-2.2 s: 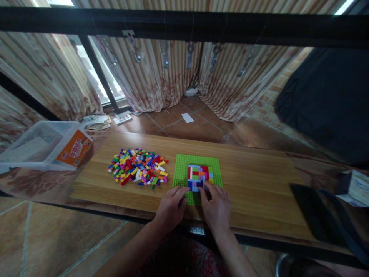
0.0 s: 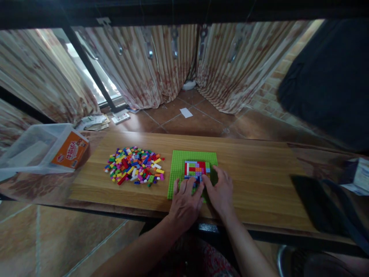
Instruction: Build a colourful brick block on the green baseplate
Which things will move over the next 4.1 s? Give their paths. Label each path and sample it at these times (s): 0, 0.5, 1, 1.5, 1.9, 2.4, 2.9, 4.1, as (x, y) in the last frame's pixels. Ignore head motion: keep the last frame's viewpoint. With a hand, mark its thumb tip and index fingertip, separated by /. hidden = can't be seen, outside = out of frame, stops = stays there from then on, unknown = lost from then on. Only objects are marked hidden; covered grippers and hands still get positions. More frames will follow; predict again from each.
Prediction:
red toy brick: (122, 180) (122, 180) (122, 180) (122, 180) (119, 187) (131, 186) (156, 186) (158, 185)
left hand: (201, 198)/(205, 183) (201, 197)/(204, 183) (190, 199)/(192, 184) (119, 191)/(116, 181) (120, 187)/(120, 186) (123, 194)/(125, 192) (155, 190)/(155, 183) (154, 187)/(156, 187)
right hand: (206, 175)/(213, 166) (203, 173)/(214, 165) (202, 170)/(215, 164) (167, 181)/(171, 173) (157, 193)/(159, 188) (151, 195)/(152, 189) (158, 184)/(157, 184) (153, 192)/(155, 184)

